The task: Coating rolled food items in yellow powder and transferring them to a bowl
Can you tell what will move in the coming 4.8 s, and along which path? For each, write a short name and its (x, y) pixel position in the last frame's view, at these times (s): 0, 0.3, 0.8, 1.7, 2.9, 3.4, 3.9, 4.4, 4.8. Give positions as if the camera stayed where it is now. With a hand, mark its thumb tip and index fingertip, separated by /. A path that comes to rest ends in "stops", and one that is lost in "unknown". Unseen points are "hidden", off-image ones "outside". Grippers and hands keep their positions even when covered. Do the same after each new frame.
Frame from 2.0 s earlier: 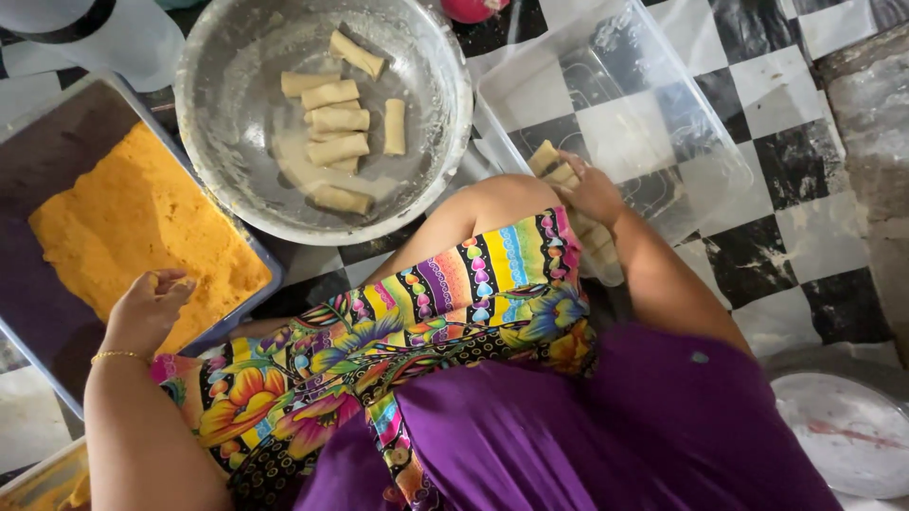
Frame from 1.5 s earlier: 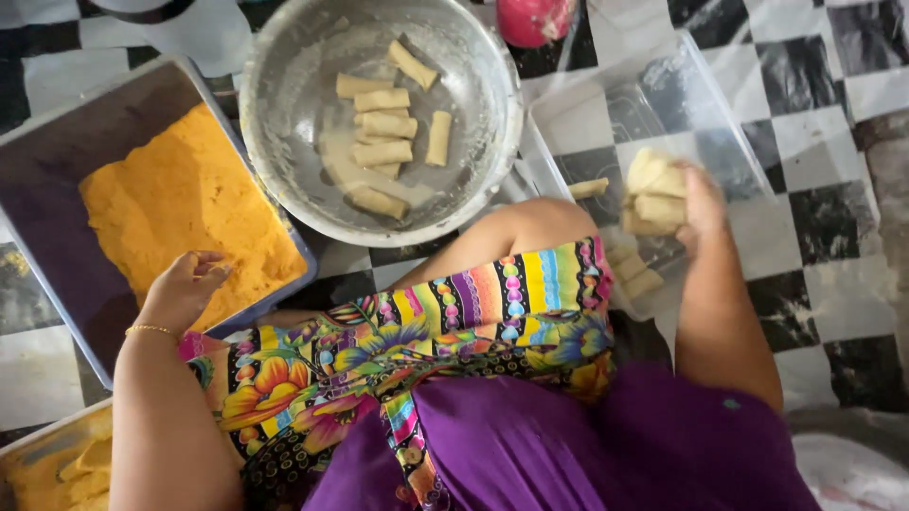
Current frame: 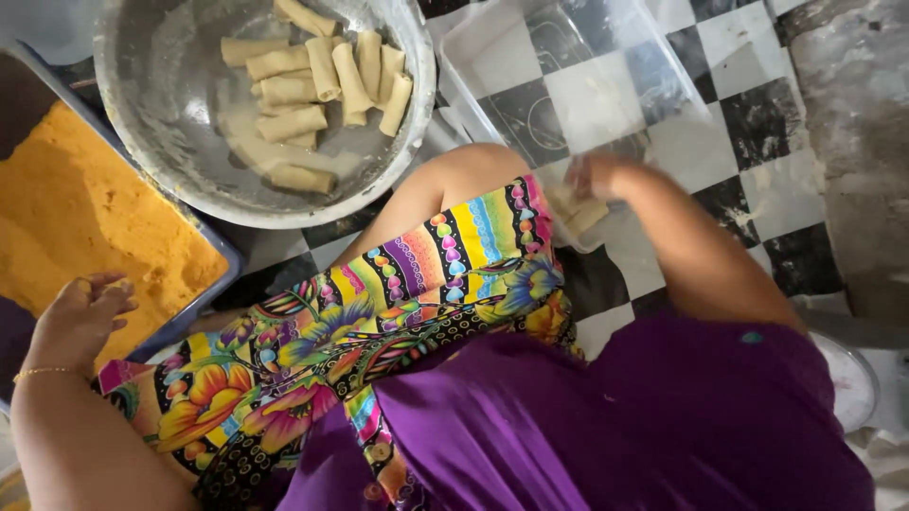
bunch of pale uncoated rolls: (579, 212) (579, 206) (591, 217) (583, 110) (299, 47) stops
stuffed pastry roll: hidden hidden hidden hidden (334, 150) (258, 132) (213, 128) (233, 259) (215, 244)
left hand: (123, 291)/(123, 284) (146, 287)/(145, 278) (164, 284)/(154, 271) (179, 286)/(171, 277) (170, 279)/(160, 275) (187, 249)/(160, 234) (235, 271)/(204, 268) (237, 282)/(241, 268) (146, 238)/(129, 257)
right hand: (576, 194)/(567, 181) (566, 170)/(578, 169) (556, 198)/(575, 200) (592, 92)/(618, 40) (349, 175)/(345, 157) (246, 151)/(248, 148) (202, 153)/(177, 92) (233, 142)/(223, 144) (320, 138)/(310, 124)

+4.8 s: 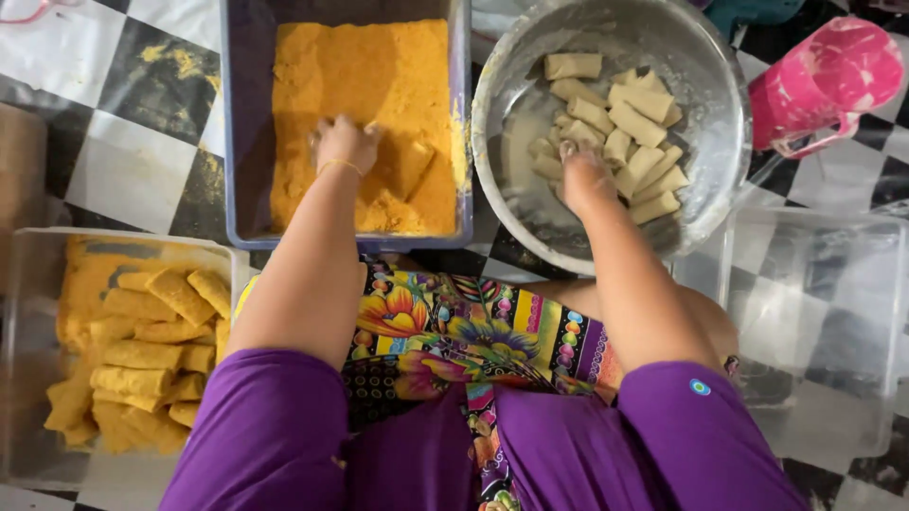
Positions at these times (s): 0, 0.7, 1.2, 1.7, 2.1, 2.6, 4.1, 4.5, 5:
stuffed pastry roll: (413, 170) (431, 175) (430, 64) stops
stuffed pastry roll: hidden (530, 201) (550, 162) (435, 199) (420, 154) (361, 60) stops
stuffed pastry roll: hidden hidden hidden hidden (543, 158) (551, 170) (435, 173) (434, 188) (438, 179)
stuffed pastry roll: hidden hidden hidden hidden hidden hidden hidden (580, 143) (520, 195)
left hand: (381, 128)/(355, 129) (415, 204)/(424, 169) (424, 162)/(410, 131) (409, 186)/(411, 195) (421, 193)/(405, 170) (410, 134)/(409, 144) (431, 167)/(429, 161) (429, 155)/(409, 146) (429, 202)/(429, 191)
right hand: (567, 170)/(568, 155) (528, 195)/(538, 184) (533, 136)/(520, 148) (458, 186)/(444, 177) (547, 166)/(559, 156) (538, 185)/(546, 177) (544, 160)/(557, 147) (575, 148)/(584, 154) (509, 190)/(518, 184)

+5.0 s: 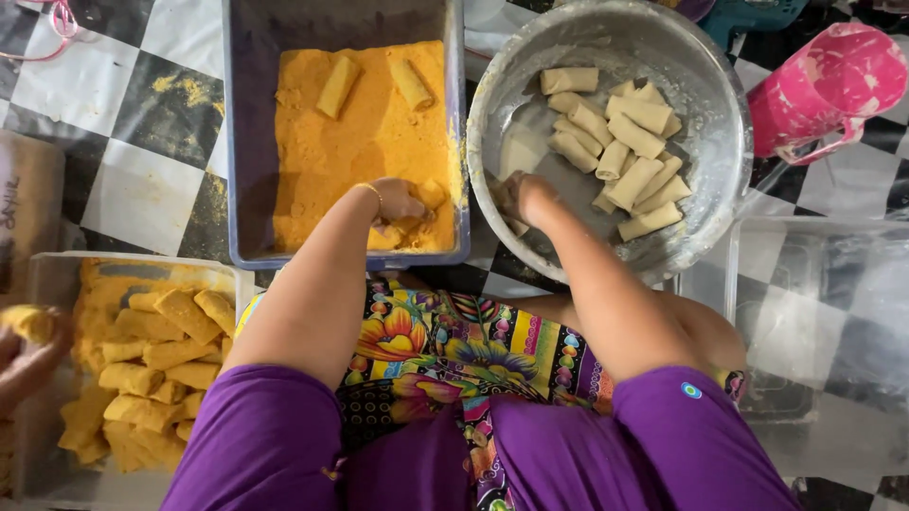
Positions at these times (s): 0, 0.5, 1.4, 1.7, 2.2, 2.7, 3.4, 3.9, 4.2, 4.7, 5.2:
stuffed pastry roll: (425, 196) (369, 91) stops
stuffed pastry roll: (511, 206) (550, 157) (411, 163) (420, 187) (433, 175) (391, 115) (390, 79) stops
stuffed pastry roll: hidden hidden hidden (542, 161) (529, 186) (514, 194) (538, 156) (555, 142) (475, 173) (403, 161) (414, 172)
stuffed pastry roll: hidden hidden hidden hidden hidden hidden hidden hidden hidden (566, 133) (551, 162)
left hand: (418, 218)/(419, 208) (418, 193)/(413, 171) (411, 180)/(389, 167) (408, 145)/(405, 158) (432, 207)/(428, 187) (398, 139)/(374, 117) (416, 207)/(381, 171) (398, 211)/(368, 193) (410, 162)/(402, 172) (413, 185)/(386, 156) (403, 153)/(403, 144)
right hand: (499, 202)/(509, 195) (539, 126)/(539, 142) (542, 167)/(564, 147) (547, 136)/(563, 146) (523, 208)/(529, 188) (513, 192)/(508, 184) (512, 158)/(519, 150) (548, 123)/(552, 103) (486, 178)/(478, 146) (558, 152)/(579, 132) (556, 170)/(570, 149)

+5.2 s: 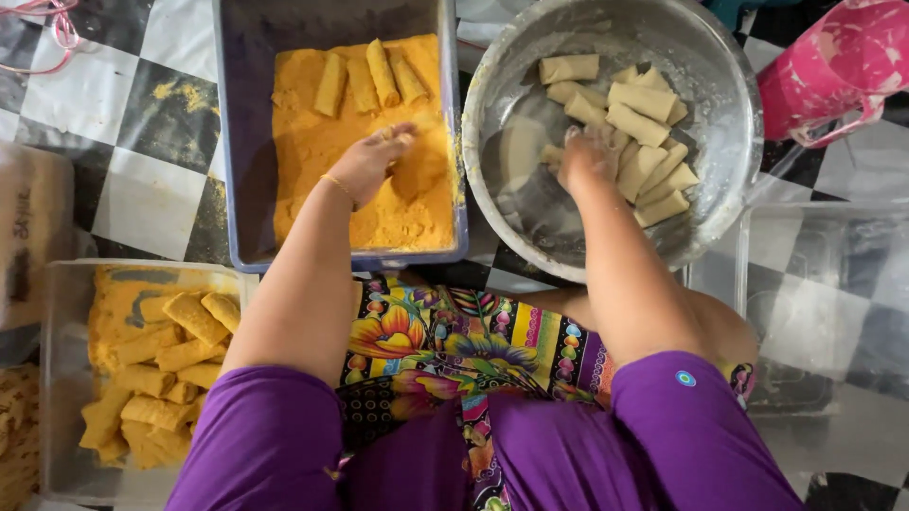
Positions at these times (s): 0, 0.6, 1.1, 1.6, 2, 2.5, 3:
stuffed pastry roll: (416, 170) (424, 172) (431, 82) stops
stuffed pastry roll: (555, 156) (503, 176) (541, 162) (430, 181) (413, 159) (407, 177) (364, 100)
stuffed pastry roll: hidden hidden hidden hidden (575, 126) (564, 145) (506, 175)
left hand: (405, 151)/(405, 142) (421, 197)/(421, 170) (432, 211)/(413, 179) (399, 163)/(403, 178) (423, 178)/(398, 161) (416, 154)/(415, 152) (389, 126)/(357, 115)
right hand: (560, 165)/(575, 142) (511, 157)/(503, 160) (537, 114)/(527, 142) (451, 161)/(444, 155) (571, 133)/(590, 126) (573, 149)/(581, 131) (514, 164)/(512, 167)

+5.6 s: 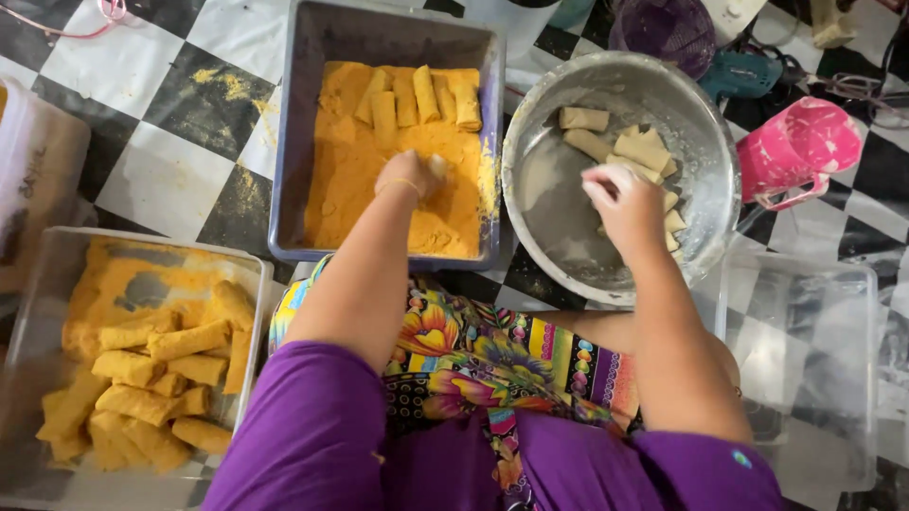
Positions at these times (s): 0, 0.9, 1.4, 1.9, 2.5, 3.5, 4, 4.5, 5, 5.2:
stuffed pastry roll: (433, 169) (440, 196) (412, 199) (442, 205) (455, 196) (455, 196) (440, 216) (426, 208) (439, 215) (442, 196)
left hand: (443, 183)/(418, 175) (433, 207)/(428, 191) (405, 183)/(391, 203) (434, 228)/(437, 200) (457, 246)/(466, 251) (410, 169)/(413, 156) (449, 239)/(435, 233) (381, 168)/(372, 167) (433, 233)/(435, 207) (437, 220)/(437, 189)
right hand: (583, 188)/(585, 180) (582, 220)/(585, 213) (581, 217)/(582, 209) (579, 218)/(579, 208) (581, 221)/(581, 208) (586, 218)/(586, 204) (584, 223)/(584, 205) stops

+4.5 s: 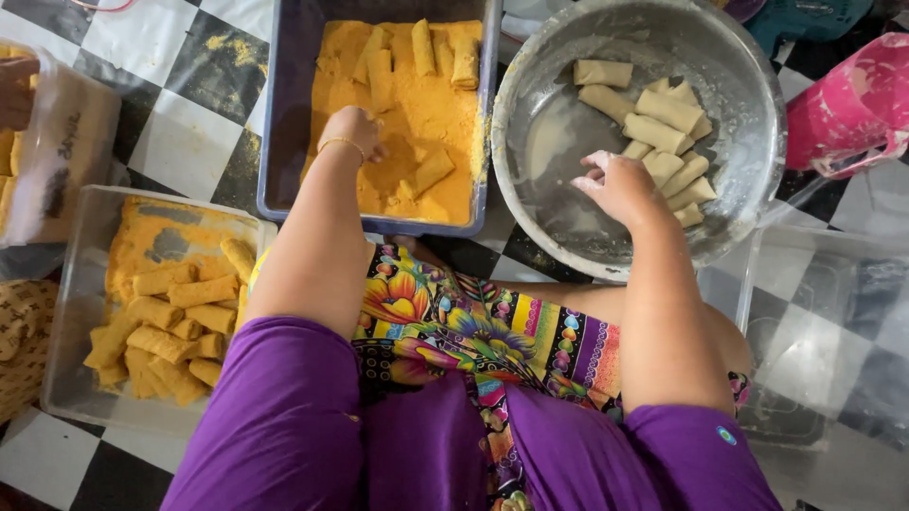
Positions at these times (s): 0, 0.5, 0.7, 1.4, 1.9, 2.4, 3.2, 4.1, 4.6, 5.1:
stuffed pastry roll: (368, 53) (368, 53) (368, 53) (368, 53) (368, 53) (368, 51) (350, 48) (164, 116) hidden hidden
stuffed pastry roll: (403, 57) (403, 57) (403, 57) (403, 57) (403, 57) (403, 57) (377, 62) (224, 130) hidden hidden
stuffed pastry roll: (381, 80) (381, 80) (381, 80) (381, 80) (381, 80) (381, 80) (381, 80) (205, 168) hidden hidden
stuffed pastry roll: (428, 173) (441, 180) (441, 160) (184, 236) (180, 242) stops
left hand: (378, 132)/(371, 131) (433, 198)/(437, 171) (435, 185)/(436, 152) (201, 238)/(178, 242) (360, 48)/(351, 44) (407, 49)/(387, 37) (384, 48)/(372, 30) (193, 115)/(199, 100) (118, 181)/(78, 191) (417, 30)/(438, 22)

